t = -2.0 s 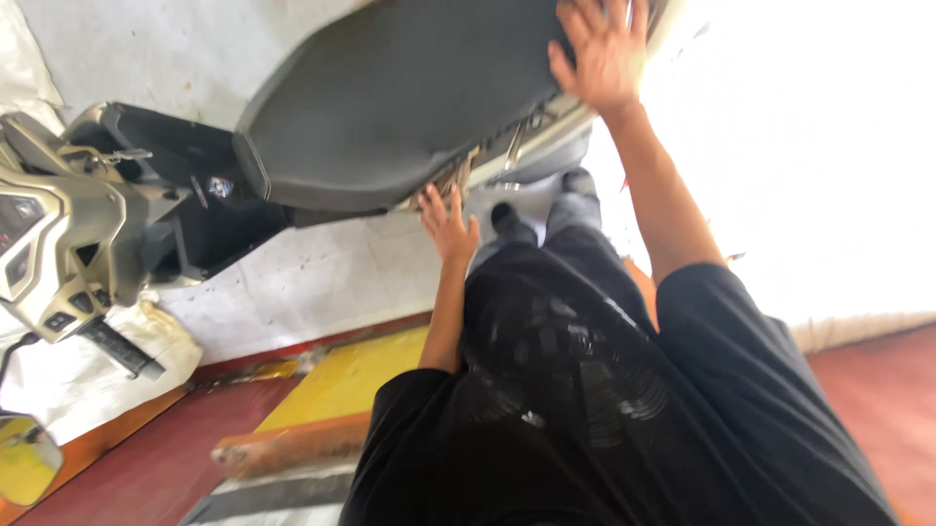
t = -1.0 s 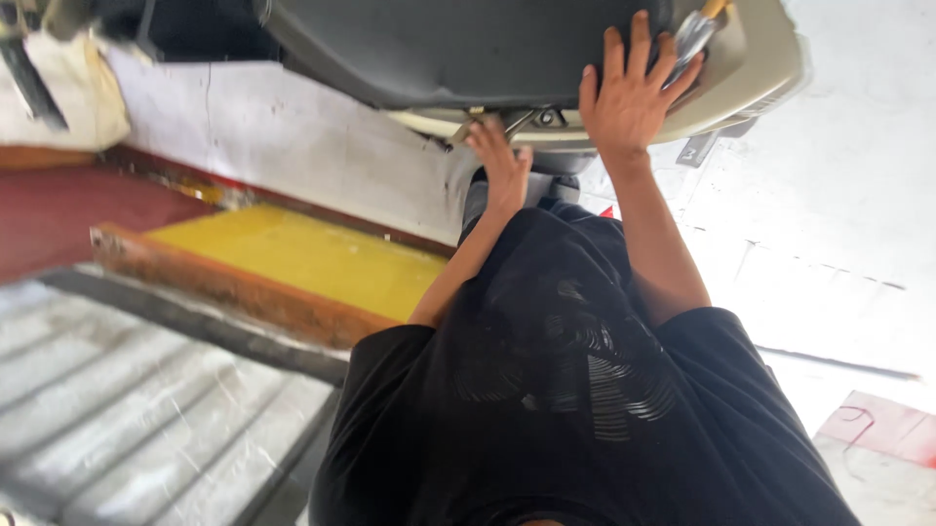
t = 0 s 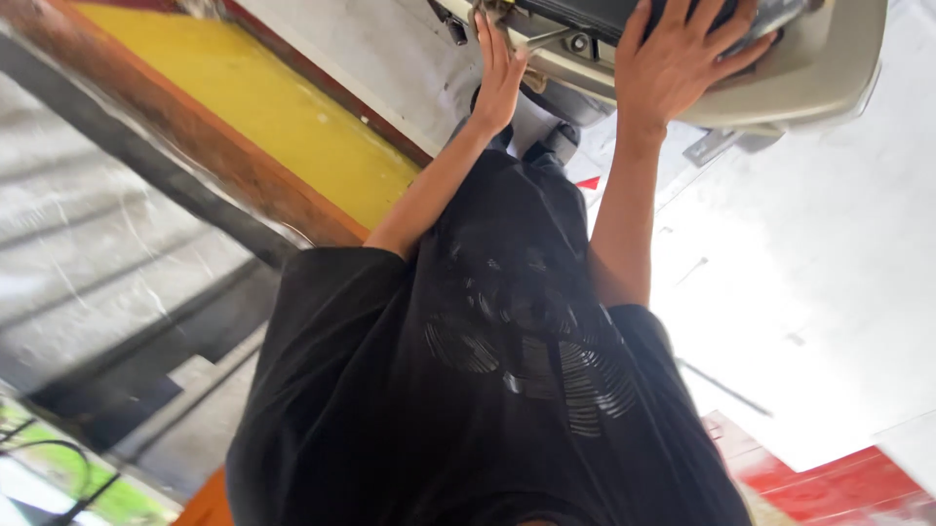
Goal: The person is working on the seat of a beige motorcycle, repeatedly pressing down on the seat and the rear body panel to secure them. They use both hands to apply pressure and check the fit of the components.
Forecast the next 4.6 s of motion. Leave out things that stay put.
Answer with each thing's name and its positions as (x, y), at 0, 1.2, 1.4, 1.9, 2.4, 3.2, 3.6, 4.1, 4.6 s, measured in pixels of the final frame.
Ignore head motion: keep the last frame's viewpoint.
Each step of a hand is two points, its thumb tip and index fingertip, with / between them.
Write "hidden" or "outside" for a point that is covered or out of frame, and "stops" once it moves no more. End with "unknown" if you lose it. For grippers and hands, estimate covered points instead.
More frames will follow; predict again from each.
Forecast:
brown wiping cloth: (494, 12) (466, 18) (460, 8) outside hidden hidden outside outside outside
left hand: (522, 56)/(490, 17) (544, 17)/outside outside (558, 48)/outside outside unknown
right hand: (647, 4)/outside outside outside outside outside outside outside outside outside

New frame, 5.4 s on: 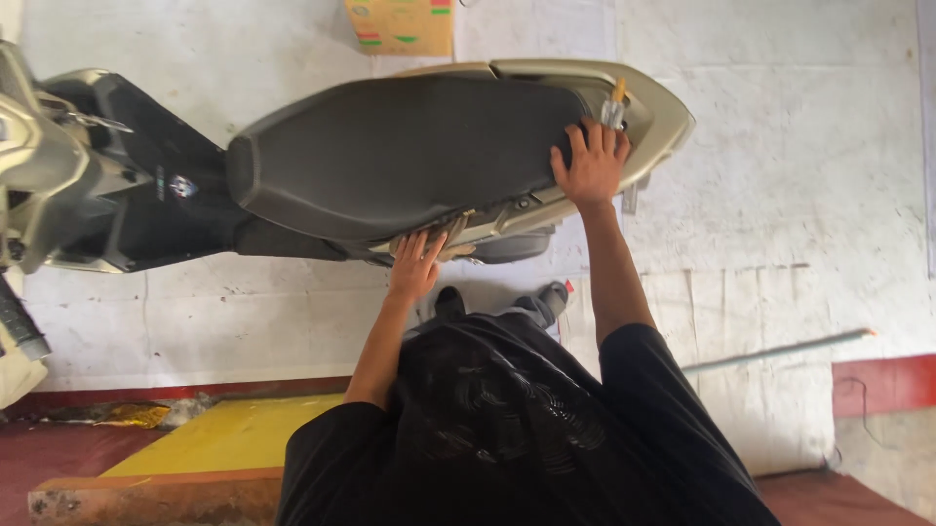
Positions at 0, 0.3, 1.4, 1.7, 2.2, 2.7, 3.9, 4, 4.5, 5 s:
brown wiping cloth: (431, 238) (405, 242) (476, 226) (475, 219) (475, 218) (456, 217) (444, 210) (457, 209) (449, 207) (468, 195)
left hand: (438, 259)/(447, 227) (464, 248)/(438, 215) (527, 233)/(511, 209) (487, 214)/(493, 202) (514, 208)/(502, 198) (512, 209)/(483, 192) (493, 194)/(457, 186) (519, 198)/(483, 181) (472, 186)/(451, 179) (500, 185)/(481, 172)
right hand: (549, 142)/(567, 123) (549, 143)/(566, 124) (632, 153)/(627, 117) outside/(900, 259) outside (658, 146)/(625, 102) (596, 111)/(596, 97) (597, 112)/(596, 98) (604, 107)/(603, 94) (608, 104)/(607, 92)

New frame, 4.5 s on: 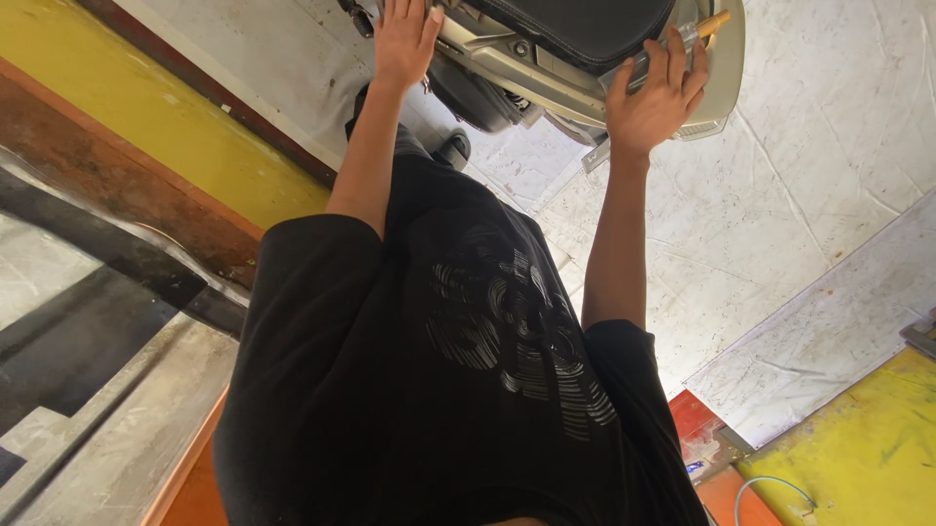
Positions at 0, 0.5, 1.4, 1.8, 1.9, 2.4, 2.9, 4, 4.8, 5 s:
brown wiping cloth: (402, 12) (435, 21) (441, 10) (516, 68) (538, 86) (530, 74) (587, 133) hidden (600, 118) (590, 127)
left hand: (444, 13)/outside (475, 45)/(469, 9) (484, 45)/(475, 10) (529, 143)/(561, 101) (524, 133)/(561, 104) (526, 132)/(584, 124) (566, 116)/(585, 122) (659, 54)/(684, 28) (747, 33)/(811, 8) (770, 26)/outside
right hand: (632, 58)/(644, 41) (637, 60)/(649, 44) (655, 55)/(681, 35) (684, 109)/(725, 113) (649, 139)/(689, 152) (575, 144)/(602, 168) (569, 126)/(578, 132) (595, 137)/(598, 145) (596, 118)/(622, 113) (591, 111)/(617, 111)

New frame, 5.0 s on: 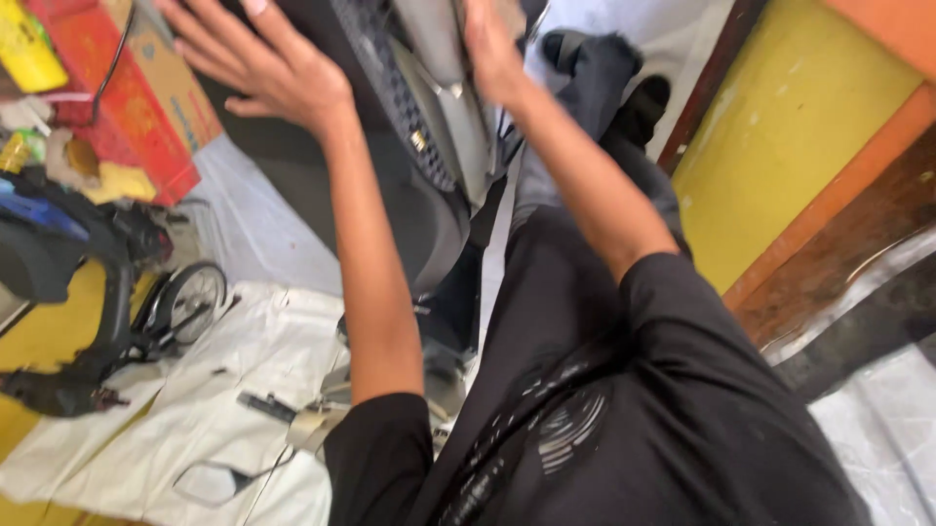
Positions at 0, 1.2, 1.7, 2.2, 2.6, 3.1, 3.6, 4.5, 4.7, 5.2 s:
brown wiping cloth: (500, 18) (510, 23) (500, 33) (515, 23) (515, 48) (539, 69) (539, 105) (517, 81) (574, 103) (553, 81)
left hand: (258, 5)/outside (218, 17)/outside (224, 9)/outside (214, 5)/outside (215, 4)/outside (223, 6)/outside (227, 12)/outside (257, 9)/outside outside outside
right hand: (478, 54)/outside (501, 50)/(495, 19) (506, 52)/(498, 24) (478, 35)/outside (517, 79)/(506, 48) (539, 65)/(521, 33) (539, 123)/(526, 101) (490, 152)/(505, 101) (528, 196)/(539, 158) (500, 159)/(508, 98)

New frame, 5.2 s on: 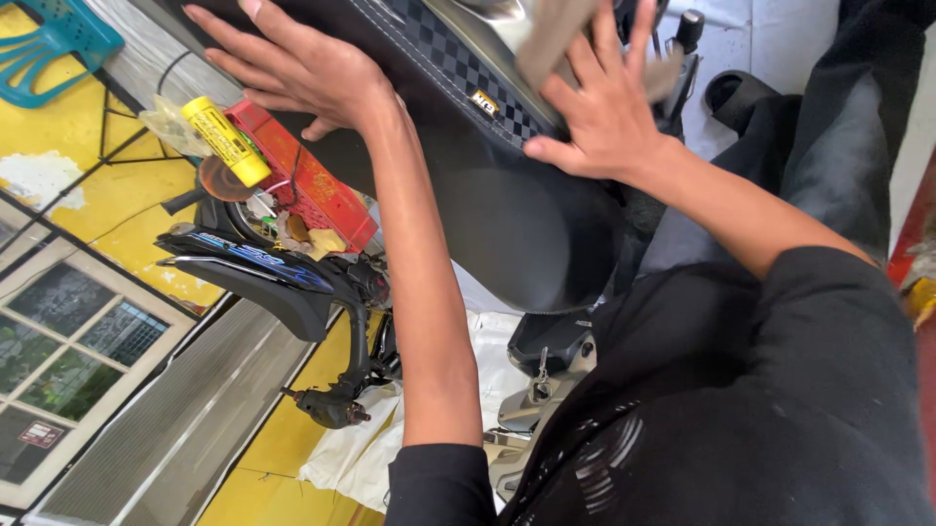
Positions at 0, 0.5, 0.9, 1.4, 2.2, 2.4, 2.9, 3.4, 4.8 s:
brown wiping cloth: (578, 37) (639, 105) (617, 35) (615, 99) (556, 52) (620, 66) (531, 72) (552, 84) (507, 15)
left hand: (250, 22)/(190, 20) (242, 20)/(182, 16) (249, 41)/(193, 31) (214, 22)/(143, 20) outside/(94, 6) outside outside/(117, 9) outside/(114, 17) (234, 49)/(157, 49)
right hand: (517, 142)/(532, 68) (592, 211)/(608, 157) (503, 146)/(505, 51) (569, 196)/(571, 114) (503, 173)/(521, 84) (459, 130)/(461, 43) (475, 197)/(486, 104) (500, 199)/(501, 111) (494, 128)/(486, 42)

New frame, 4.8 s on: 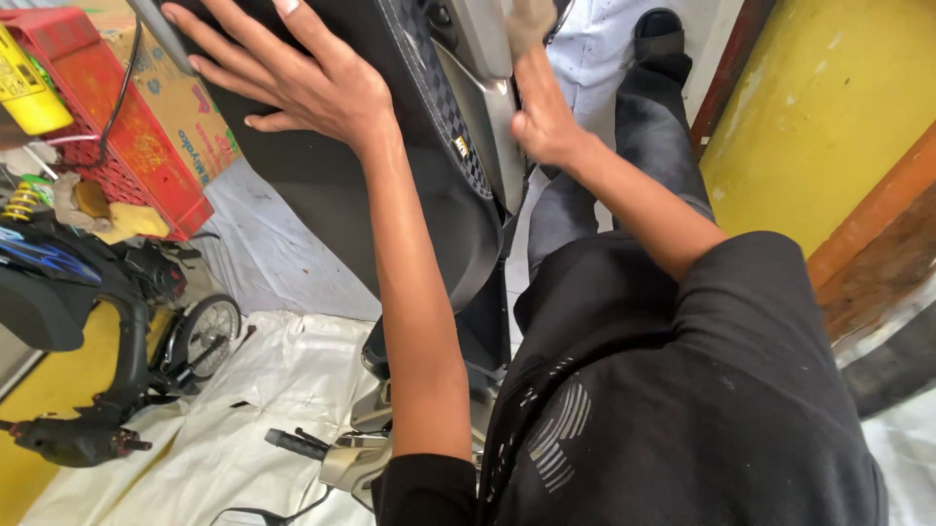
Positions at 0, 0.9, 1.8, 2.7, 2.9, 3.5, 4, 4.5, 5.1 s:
brown wiping cloth: (529, 26) (515, 45) hidden outside (416, 49) (389, 87) (418, 129) (426, 107) outside
left hand: (285, 13)/outside (321, 90)/(252, 70) (336, 127)/(273, 107) (317, 185)/(267, 164) (308, 150)/(256, 130) (299, 114)/(250, 88) (295, 112)/(241, 87) (314, 131)/(265, 107) (333, 185)/(290, 149)
right hand: (511, 115)/(503, 47) (500, 143)/(487, 72) unknown

